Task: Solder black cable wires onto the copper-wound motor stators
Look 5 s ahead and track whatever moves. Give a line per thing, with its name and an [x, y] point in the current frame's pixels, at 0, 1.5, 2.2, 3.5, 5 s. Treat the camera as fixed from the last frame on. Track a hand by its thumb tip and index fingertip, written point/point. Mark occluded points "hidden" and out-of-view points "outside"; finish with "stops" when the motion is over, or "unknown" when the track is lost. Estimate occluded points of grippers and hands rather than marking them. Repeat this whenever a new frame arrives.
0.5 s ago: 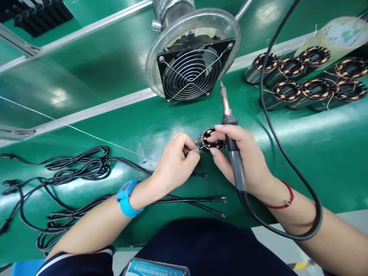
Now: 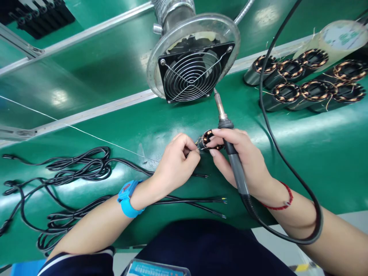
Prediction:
soldering iron: [233, 156] [234, 148] [226, 156] [233, 152] [225, 168]
copper-wound motor stator: [211, 141] [211, 146] [207, 146] [211, 144] [154, 112]
thin silver solder wire: [92, 136] [94, 138] [87, 137] [80, 130] [14, 106]
left hand: [193, 151]/[194, 153] [207, 142]/[202, 147] [203, 146]/[194, 149] [210, 145]/[197, 150] [192, 138]/[184, 125]
right hand: [213, 149]/[209, 133] [213, 142]/[210, 124] [210, 149]/[205, 136] [209, 149]/[210, 128] [200, 158]/[195, 138]

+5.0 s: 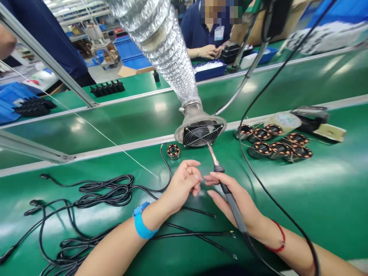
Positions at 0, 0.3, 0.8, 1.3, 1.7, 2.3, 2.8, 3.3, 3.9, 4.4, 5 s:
soldering iron: [228, 195] [244, 221] [273, 171] [240, 193] [240, 196] [243, 193] [241, 192] [242, 194] [266, 193] [282, 199] [279, 204]
copper-wound motor stator: [260, 150] [260, 150] [269, 152] [232, 178] [228, 187] [229, 185] [227, 184] [228, 184] [235, 181] stops
bundled black power cable: [103, 199] [103, 199] [103, 199] [103, 199] [103, 199] [103, 199] [103, 199] [103, 199] [109, 199] [125, 201] [126, 201]
thin silver solder wire: [118, 147] [119, 152] [123, 149] [111, 157] [113, 161] [132, 156] [140, 155] [142, 152] [139, 157] [143, 166] [147, 158]
left hand: [207, 173]/[199, 165] [221, 200]/[211, 194] [216, 202]/[212, 205] [215, 180]/[211, 183] [216, 192]/[212, 196] [217, 171]/[211, 178] [226, 172]/[213, 179] [224, 182]/[220, 186] [214, 205]/[212, 208] [237, 206]/[227, 208] [240, 197]/[236, 214]
right hand: [211, 189]/[208, 174] [222, 201]/[220, 189] [269, 162]/[261, 156] [235, 182]/[225, 178] [231, 193]/[223, 182] [229, 192]/[228, 177] [227, 190]/[225, 176] [227, 191]/[224, 176] [243, 190]/[241, 172] [250, 194]/[250, 174] [248, 199]/[256, 182]

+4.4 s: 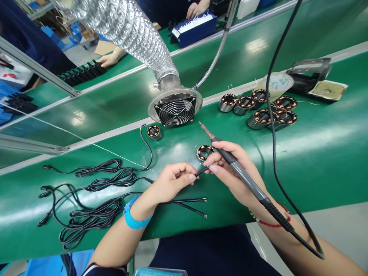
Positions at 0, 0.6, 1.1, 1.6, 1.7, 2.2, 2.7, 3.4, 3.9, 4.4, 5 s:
soldering iron: [236, 165] [229, 170] [237, 163] [244, 174] [243, 175] [240, 175] [230, 165] [212, 157] [213, 157] [210, 155] [240, 188]
thin silver solder wire: [106, 150] [109, 142] [113, 142] [123, 142] [125, 145] [128, 144] [126, 145] [118, 145] [125, 138] [119, 148] [127, 145]
left hand: [199, 175]/[195, 178] [203, 167]/[201, 182] [192, 152]/[192, 154] [190, 151]/[190, 154] [190, 150]/[190, 153] [190, 150]/[190, 153] [190, 149]/[190, 152] [189, 149]/[188, 151] [191, 152]/[191, 156] [191, 154]/[191, 157] [190, 155]/[191, 158]
right hand: [209, 164]/[211, 146] [207, 168]/[209, 153] [217, 156]/[215, 140] [222, 166]/[217, 160] [221, 167]/[216, 161] [220, 168]/[214, 161] [211, 158]/[207, 139] [199, 153]/[198, 136] [198, 154]/[197, 137] [199, 152]/[195, 136] [219, 177]/[216, 170]

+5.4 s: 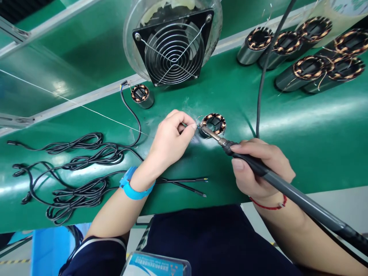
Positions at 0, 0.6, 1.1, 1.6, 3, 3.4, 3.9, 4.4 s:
soldering iron: [270, 176] [257, 156] [234, 138] [233, 136] [275, 167] [284, 186] [274, 184] [272, 175]
bundled black power cable: [94, 158] [95, 158] [91, 158] [87, 160] [93, 159] [97, 157] stops
thin silver solder wire: [101, 114] [101, 111] [92, 110] [95, 97] [96, 125] [102, 129] stops
left hand: [191, 126]/[193, 130] [191, 125]/[194, 129] [191, 125]/[194, 129] [197, 126]/[203, 130] [192, 135]/[194, 135] stops
right hand: [230, 157]/[229, 148] [224, 143]/[225, 120] [209, 132]/[209, 105] [207, 129]/[210, 103] [234, 152]/[242, 133] [243, 166]/[241, 160] [240, 164]/[233, 158] [231, 154]/[235, 142]

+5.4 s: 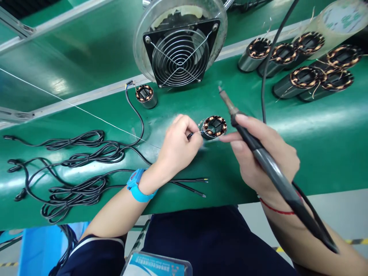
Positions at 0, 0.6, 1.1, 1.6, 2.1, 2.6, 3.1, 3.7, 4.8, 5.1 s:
soldering iron: [262, 156] [270, 186] [271, 187] [267, 171] [237, 135] [234, 132] [230, 128] [229, 131] [224, 138] [228, 141]
copper-wound motor stator: [214, 128] [214, 128] [214, 128] [214, 128] [214, 128] [213, 127] [210, 128] [210, 136] [208, 135] [207, 134]
thin silver solder wire: [101, 119] [106, 121] [109, 125] [110, 126] [109, 127] [108, 124] [99, 114] [102, 124] [101, 120] [98, 115]
left hand: [193, 135]/[194, 136] [192, 136]/[196, 138] [193, 138]/[196, 139] [195, 138]/[197, 138] [196, 137]/[197, 137] [196, 136]/[197, 137] [195, 132]/[193, 135] [208, 129]/[197, 131] [207, 137]/[195, 136] [204, 133]/[196, 139]
right hand: [227, 143]/[231, 119] [238, 171]/[236, 156] [239, 172]/[237, 156] [234, 159]/[244, 135] [215, 136]/[204, 114] [210, 130]/[207, 111] [212, 126]/[207, 104] [208, 128]/[205, 108] [209, 135]/[201, 116] [207, 137]/[202, 116]

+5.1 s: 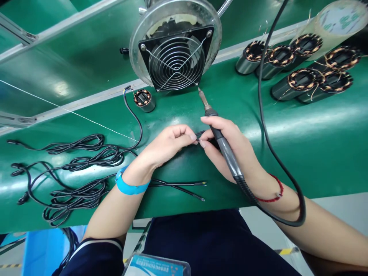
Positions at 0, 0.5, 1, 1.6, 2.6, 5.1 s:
soldering iron: [224, 146] [229, 142] [230, 141] [235, 139] [262, 135] hidden
copper-wound motor stator: [205, 138] [207, 140] [208, 141] [211, 141] [153, 119] [153, 119]
bundled black power cable: [75, 144] [75, 144] [75, 144] [75, 144] [53, 150] outside
bundled black power cable: [95, 159] [96, 160] [95, 160] [96, 159] [62, 171] [62, 171]
thin silver solder wire: [95, 122] [96, 122] [94, 123] [98, 127] [58, 106] [132, 115]
left hand: [201, 137]/[193, 143] [202, 141]/[196, 146] [203, 141]/[196, 146] [204, 137]/[204, 143] [139, 106]/[140, 103] [103, 138]/[107, 143]
right hand: [204, 141]/[198, 121] [204, 142]/[201, 121] [206, 142]/[202, 120] [216, 136]/[209, 117] [234, 126]/[232, 103] unknown

